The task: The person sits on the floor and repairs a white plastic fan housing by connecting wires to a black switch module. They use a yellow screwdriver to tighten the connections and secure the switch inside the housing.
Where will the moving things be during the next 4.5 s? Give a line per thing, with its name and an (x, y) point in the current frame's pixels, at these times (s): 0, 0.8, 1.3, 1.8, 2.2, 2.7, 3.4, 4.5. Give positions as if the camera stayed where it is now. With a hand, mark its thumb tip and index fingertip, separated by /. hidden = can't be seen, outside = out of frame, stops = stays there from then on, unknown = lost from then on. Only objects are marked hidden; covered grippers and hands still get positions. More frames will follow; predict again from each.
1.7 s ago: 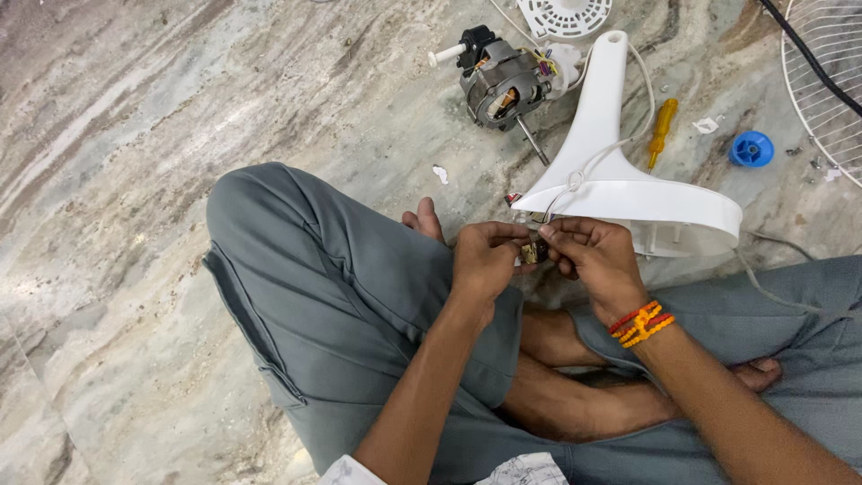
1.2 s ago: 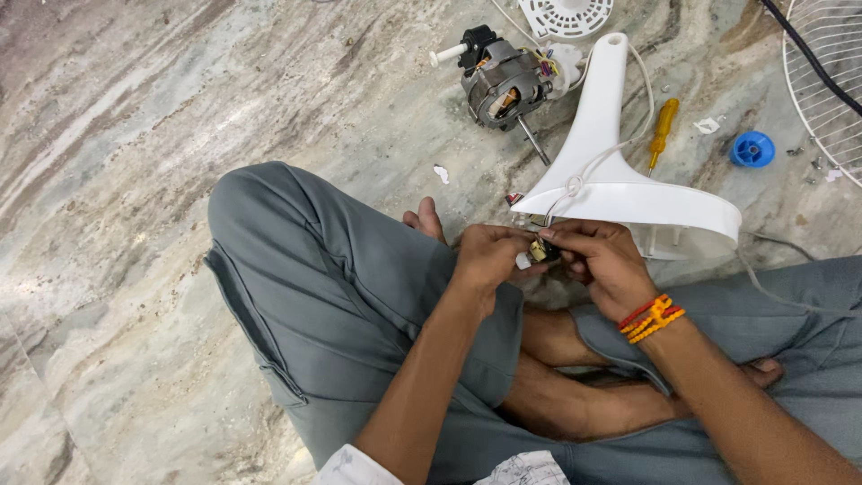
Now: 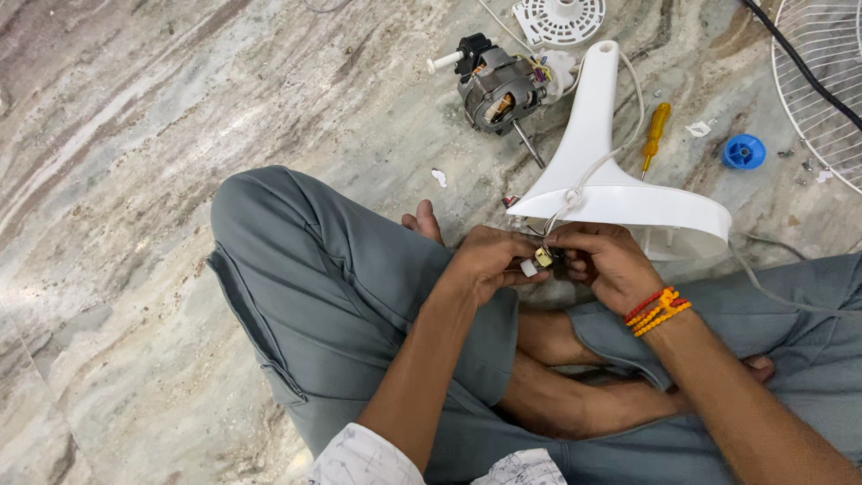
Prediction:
black switch module with white buttons: (543, 260) (541, 259) (542, 262) (541, 259) (536, 260) (543, 258) (537, 251) (530, 247)
left hand: (535, 245)/(544, 247) (533, 238)/(544, 246) (539, 243)/(543, 250) (533, 235)/(542, 250) (530, 236)/(532, 251) (539, 235)/(529, 245) (521, 235)/(528, 222) (523, 229)/(509, 210)
right hand: (558, 238)/(554, 242) (562, 240)/(556, 243) (562, 243)/(556, 242) (569, 252)/(564, 244) (551, 262)/(548, 247) (539, 276)/(543, 247) (550, 256)/(555, 242) (545, 265)/(537, 231)

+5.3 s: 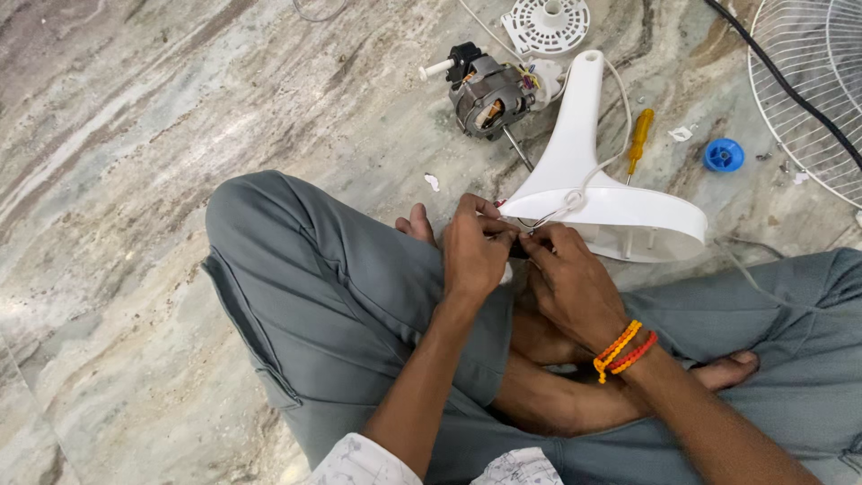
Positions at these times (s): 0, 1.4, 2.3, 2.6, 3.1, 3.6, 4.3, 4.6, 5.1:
white plastic fan housing: (585, 183) (585, 183) (605, 175) (626, 167) (679, 157) (660, 181) (609, 232) (600, 248) (610, 259)
black switch module with white buttons: (517, 249) (544, 256) (593, 228) (662, 201) (760, 207) (814, 174) (623, 284) (615, 297) (709, 299)
left hand: (508, 231)/(494, 215) (536, 230)/(516, 225) (542, 226)/(529, 197) (538, 198)/(538, 199) (553, 177)/(541, 193) (562, 190)/(556, 199) (539, 221)/(533, 189) (548, 216)/(554, 186) (535, 173)/(542, 174)
right hand: (536, 271)/(520, 236) (551, 273)/(556, 235) (606, 256)/(592, 230) (667, 227)/(635, 209) (752, 244)/(711, 220) (808, 214)/(754, 186) (627, 322)/(617, 293) (612, 341)/(611, 314) (705, 333)/(670, 295)

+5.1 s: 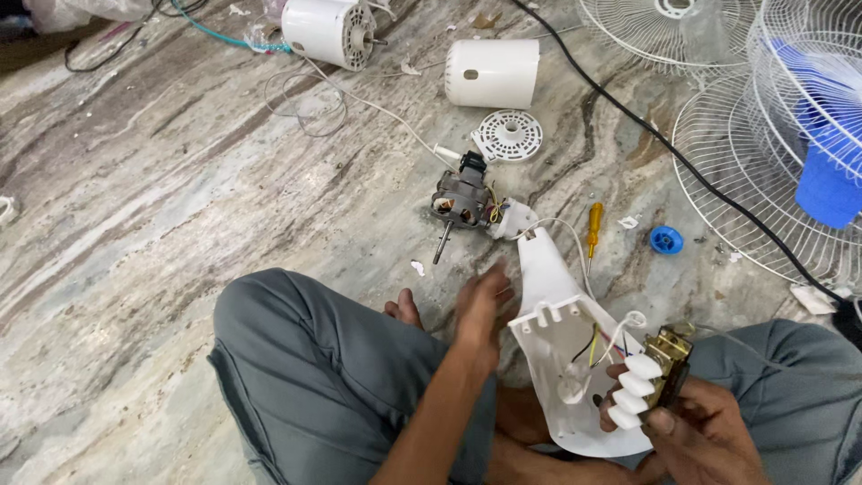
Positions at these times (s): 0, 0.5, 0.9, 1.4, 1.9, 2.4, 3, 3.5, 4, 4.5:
white plastic fan housing: (568, 344) (578, 347) (586, 350) (581, 305) (581, 299) (585, 291) (591, 282) (593, 276) (607, 270) (613, 285)
black switch module with white buttons: (656, 377) (674, 456) (705, 475) (665, 357) (638, 292) (652, 340) (637, 356) (618, 351) (627, 309) (638, 294)
grey metal fan motor: (462, 197) (462, 197) (448, 199) (453, 200) (460, 211) stops
left hand: (498, 269)/(505, 270) (545, 246)/(542, 238) (541, 241)/(515, 228) (499, 225)/(527, 222) (566, 318)/(515, 250) (555, 286)/(521, 234) (563, 309)/(524, 239) (555, 279)/(532, 238) (590, 378)/(527, 236) (540, 352)/(540, 262)
right hand: (658, 409)/(625, 376) (672, 461)/(651, 420) (718, 456)/(688, 418) (653, 406)/(649, 368) (643, 336)/(614, 301) (674, 373)/(646, 320) (673, 383)/(635, 322) (651, 378)/(623, 317) (654, 345)/(646, 288) (661, 333)/(655, 273)

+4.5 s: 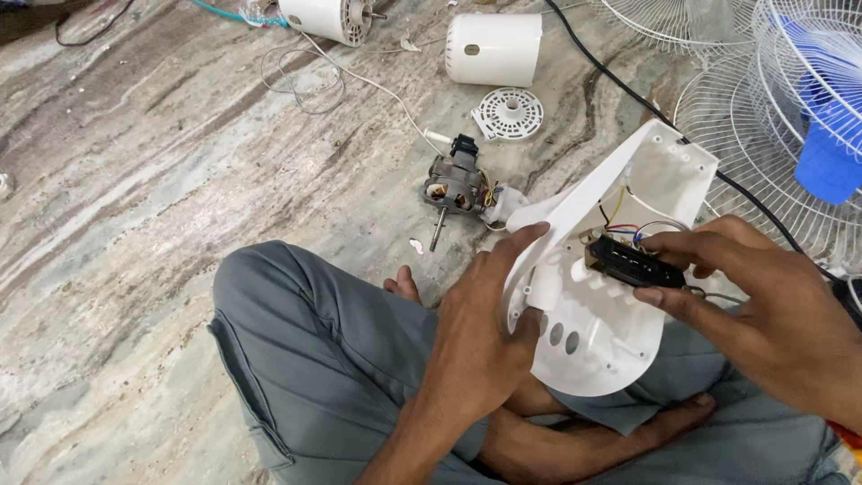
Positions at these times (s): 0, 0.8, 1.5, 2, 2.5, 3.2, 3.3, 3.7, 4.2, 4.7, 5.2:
white plastic fan housing: (609, 249) (613, 243) (598, 224) (586, 222) (585, 223) (576, 226) (573, 226) (578, 225) (587, 217) (576, 230) (584, 234)
black switch module with white buttons: (633, 264) (621, 313) (596, 294) (584, 296) (582, 299) (569, 299) (567, 300) (564, 305) (534, 304) (566, 305) (569, 309)
white cylindrical capacitor: (545, 286) (545, 286) (545, 286) (545, 286) (545, 286) (545, 286) (545, 286) (545, 286) (546, 265) (601, 211) (595, 229)
left hand: (536, 319)/(537, 229) (546, 271)/(524, 233) (528, 250)/(524, 250) (516, 246)/(524, 249) (567, 288)/(523, 243) (560, 290)/(513, 249) (559, 289)/(515, 249) (564, 293)/(522, 254) (560, 309)/(529, 260) (560, 296)/(522, 254) (567, 301)/(528, 261)
right hand: (655, 301)/(651, 243) (646, 346)/(632, 294) (616, 329)/(610, 281) (602, 335)/(597, 281) (594, 332)/(595, 288) (660, 302)/(653, 279) (641, 320)/(642, 296) (585, 316)/(603, 295) (530, 293)/(537, 257) (611, 250)/(593, 173) (610, 257)/(587, 217)

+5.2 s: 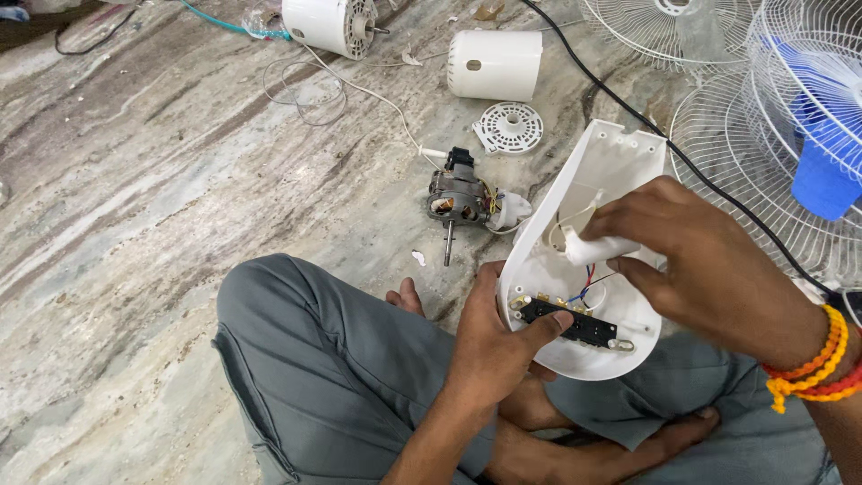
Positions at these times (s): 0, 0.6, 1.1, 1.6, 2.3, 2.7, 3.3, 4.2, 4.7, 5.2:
black switch module with white buttons: (571, 323) (576, 330) (550, 320) (568, 321) (577, 328) (593, 337) (594, 339) (588, 334) (585, 331) (570, 325)
white cylindrical capacitor: (599, 247) (608, 257) (570, 279) (569, 284) (580, 293) (608, 290) (609, 290) (604, 285) (606, 283) (656, 229)
left hand: (569, 315)/(530, 275) (575, 320)/(536, 281) (574, 320)/(541, 281) (573, 317)/(540, 281) (580, 321)/(550, 290) (589, 337)/(553, 301) (596, 338)/(557, 300) (595, 332)/(556, 298) (594, 330)/(553, 294) (563, 321)/(528, 261)
right hand: (611, 273)/(589, 234) (605, 287)/(601, 242) (552, 305)/(584, 280) (552, 303)/(582, 279) (567, 323)/(603, 309) (591, 313)/(629, 315) (588, 316)/(622, 301) (605, 300)/(625, 305) (586, 308)/(621, 276) (696, 228)/(679, 200)

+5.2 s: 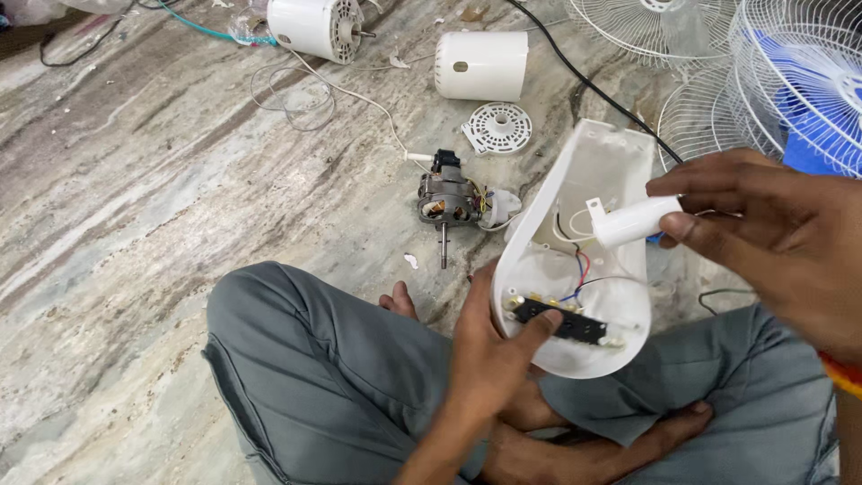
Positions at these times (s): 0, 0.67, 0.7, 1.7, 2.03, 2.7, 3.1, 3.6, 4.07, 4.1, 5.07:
white plastic fan housing: (576, 253) (547, 239) (544, 239) (519, 237) (516, 241) (517, 240) (525, 236) stops
black switch module with white buttons: (560, 321) (505, 292) (502, 291) (472, 274) (472, 277) (478, 278) stops
white cylindrical capacitor: (636, 221) (536, 250) (535, 249) (597, 189) (556, 218) (574, 210) (552, 222) (525, 226) (518, 225) (516, 225) (551, 224)
left hand: (554, 317)/(517, 258) (500, 277)/(479, 235) (499, 275)/(477, 235) (461, 251)/(456, 240) (463, 252)/(459, 240) (465, 251)/(459, 237) (472, 255)/(460, 240) (474, 251)/(461, 237) (471, 249)/(458, 234) (471, 250)/(457, 234) (473, 246)/(452, 229)
right hand: (680, 220)/(663, 193) (566, 260)/(547, 228) (564, 262)/(546, 228) (633, 202)/(598, 173) (581, 223)/(552, 200) (559, 231)/(558, 189) (540, 252)/(538, 205) (529, 252)/(521, 211) (523, 254)/(520, 210) (523, 254)/(521, 211) (549, 255)/(535, 210)

